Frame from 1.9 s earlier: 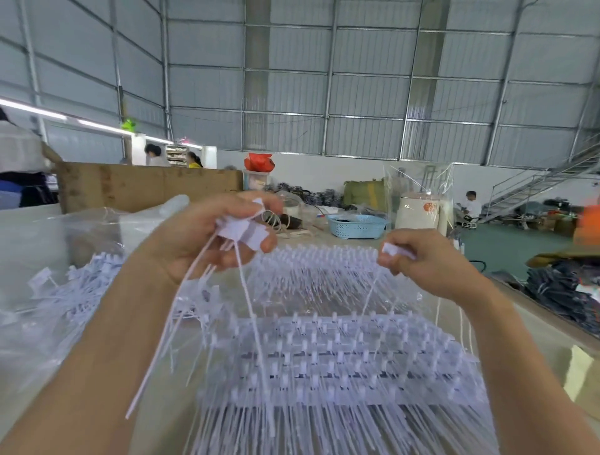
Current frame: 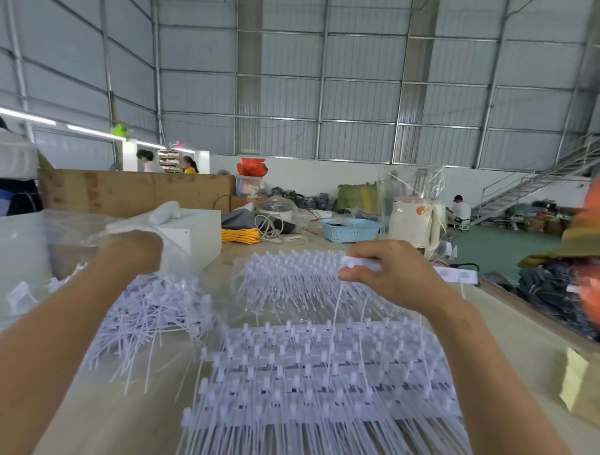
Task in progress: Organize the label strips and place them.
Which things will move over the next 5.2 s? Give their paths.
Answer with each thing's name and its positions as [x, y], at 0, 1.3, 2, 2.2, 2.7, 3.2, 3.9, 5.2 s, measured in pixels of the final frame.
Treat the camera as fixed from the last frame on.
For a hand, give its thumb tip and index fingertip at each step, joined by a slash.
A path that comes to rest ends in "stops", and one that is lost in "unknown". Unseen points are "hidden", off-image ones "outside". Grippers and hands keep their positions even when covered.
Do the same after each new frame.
white label strip with ties: [398, 270] [327, 293] [340, 300] [340, 306] [337, 300] [382, 286] [338, 301] [338, 314]
bunch of white label ties: hidden hidden hidden hidden hidden [221, 286] [284, 315] [278, 319]
left hand: [158, 259]/[152, 254] [310, 272]/[305, 291] [326, 278]/[318, 301] [329, 285]/[319, 308] [327, 279]/[314, 303] [243, 256]/[240, 268] [325, 288]/[317, 315] [309, 313]/[296, 316]
right hand: [334, 272]/[340, 265] [324, 299]/[342, 313] [325, 299]/[346, 312] [325, 305]/[344, 317] [320, 303]/[336, 315] [347, 279]/[373, 294] [325, 308]/[343, 319] [315, 330]/[324, 331]

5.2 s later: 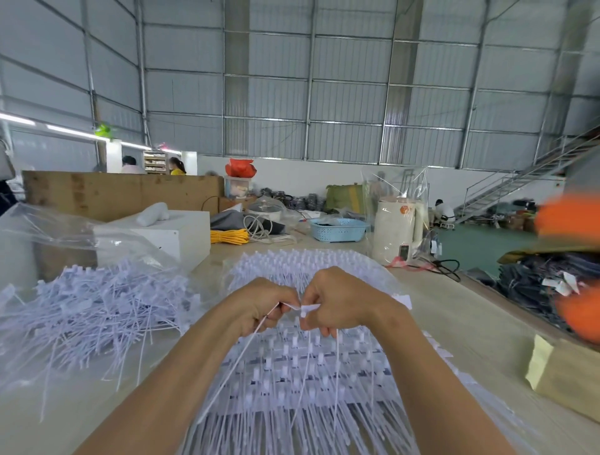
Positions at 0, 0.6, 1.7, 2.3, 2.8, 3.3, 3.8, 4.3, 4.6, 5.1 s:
white label strip with ties: [323, 308] [310, 304] [354, 284] [335, 285] [339, 283] [336, 285] [332, 291] [337, 290] [369, 275] [316, 295]
bunch of white label ties: [267, 314] [270, 318] [218, 283] [153, 315] hidden hidden hidden hidden hidden hidden
left hand: [296, 308]/[284, 311] [300, 290]/[301, 304] [262, 238]/[245, 254] [170, 301]/[184, 281] unknown
right hand: [302, 324]/[311, 324] [293, 316]/[310, 309] [334, 292]/[355, 300] [314, 294]/[335, 302] [319, 292]/[340, 297] [315, 298]/[330, 301] [326, 310]/[325, 287] [324, 301]/[328, 307] [354, 282]/[372, 288] [315, 305]/[308, 286]

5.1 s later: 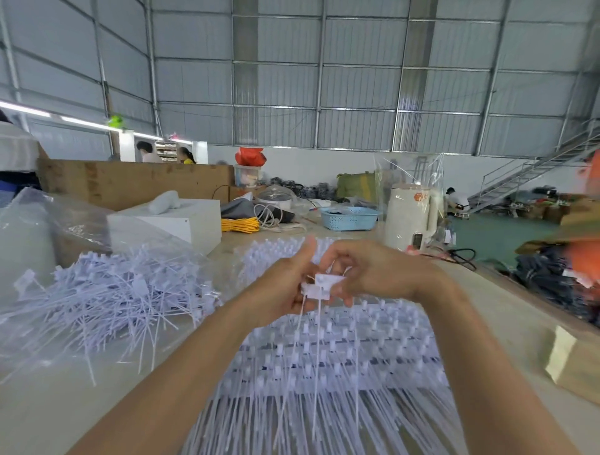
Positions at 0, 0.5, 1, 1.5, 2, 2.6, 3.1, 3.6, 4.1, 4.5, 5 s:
white label strip with ties: [328, 281] [336, 278] [402, 231] [332, 268] [318, 276] [335, 260] [355, 222] hidden hidden hidden hidden
left hand: [322, 238]/[334, 282] [328, 262]/[316, 296] [284, 247]/[280, 258] [305, 226]/[326, 270] [325, 234]/[324, 273] [334, 241]/[294, 220] [330, 244]/[334, 266] [184, 291]/[200, 288] [120, 260]/[119, 257] [101, 276]/[96, 270] [250, 272]/[248, 280]
right hand: [328, 292]/[321, 273] [319, 284]/[317, 287] [378, 236]/[389, 251] [306, 278]/[311, 282] [294, 282]/[296, 271] [322, 271]/[312, 259] [344, 231]/[346, 222] [318, 248]/[320, 236] [317, 248]/[318, 237] [317, 251]/[319, 241] [318, 284]/[320, 276]

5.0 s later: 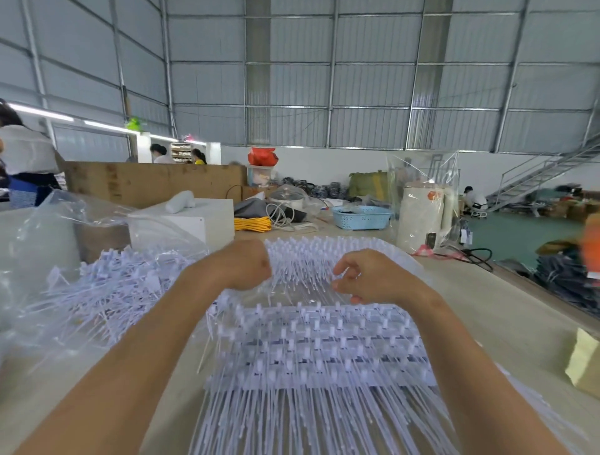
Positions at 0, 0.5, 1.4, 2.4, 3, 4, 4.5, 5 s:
white label strip with ties: hidden [340, 327] [364, 294] [417, 299] [355, 263] [381, 272] [377, 286] [377, 290]
bunch of white label ties: hidden hidden hidden hidden hidden [277, 283] [282, 297] [283, 305]
left hand: [261, 269]/[259, 277] [272, 333]/[261, 332] [306, 278]/[296, 264] [307, 282]/[294, 287] [312, 264]/[318, 270] [319, 246]/[301, 252] [317, 253]/[320, 275] [323, 259]/[321, 287]
right hand: [328, 281]/[331, 274] [348, 334]/[346, 315] [407, 328]/[396, 296] [301, 297]/[308, 293] [308, 254]/[293, 243] [317, 273]/[324, 275] [314, 281]/[318, 270] [317, 280]/[319, 283]

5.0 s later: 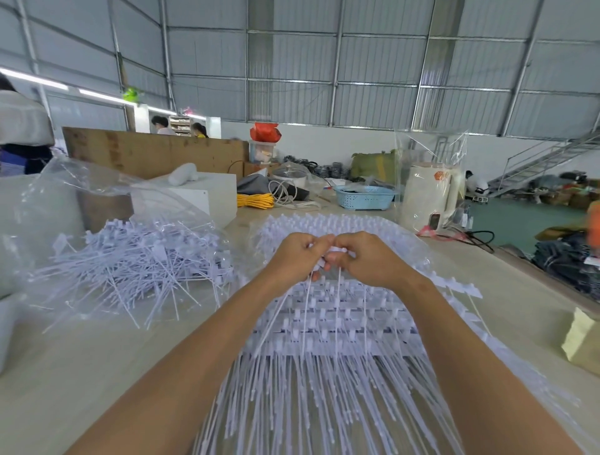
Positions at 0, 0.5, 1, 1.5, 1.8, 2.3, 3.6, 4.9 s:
white label strip with ties: [384, 265] [378, 260] [377, 232] [396, 225] [386, 231] [371, 233] [384, 226] [364, 228]
bunch of white label ties: [291, 277] [288, 276] [279, 263] [210, 263] [105, 248] hidden hidden hidden
bunch of white label ties: hidden hidden hidden hidden hidden hidden [317, 261] [307, 243]
left hand: [332, 233]/[329, 261] [335, 237]/[331, 257] [327, 222]/[321, 228] [243, 230]/[239, 236] [112, 234]/[117, 237] [127, 236]/[112, 211] [345, 229]/[337, 238] [350, 215]/[344, 230]
right hand: [325, 253]/[327, 257] [331, 257]/[344, 265] [322, 234]/[330, 234] [346, 234]/[363, 239] [335, 244]/[349, 248] [323, 245]/[331, 247] [344, 237]/[348, 235] [333, 235]/[352, 242]

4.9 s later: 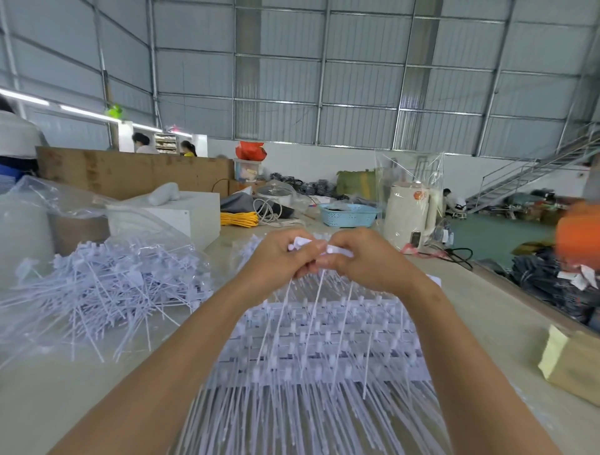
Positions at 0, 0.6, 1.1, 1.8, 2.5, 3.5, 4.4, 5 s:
white label strip with ties: [342, 251] [358, 253] [401, 202] [331, 249] [328, 249] [334, 264] [352, 278] [332, 269]
bunch of white label ties: [286, 267] [268, 284] [224, 246] [296, 272] hidden hidden hidden hidden
left hand: [328, 239]/[323, 254] [311, 249]/[303, 258] [237, 220]/[235, 226] [325, 226]/[326, 248] [80, 245]/[67, 233] [316, 242]/[317, 257] [310, 259]/[291, 268] [310, 268]/[314, 264]
right hand: [313, 258]/[331, 265] [305, 261]/[318, 264] [366, 206]/[371, 214] [309, 265]/[319, 234] [310, 262]/[308, 241] [321, 267]/[331, 272] [313, 273]/[312, 271] [308, 274]/[324, 283]

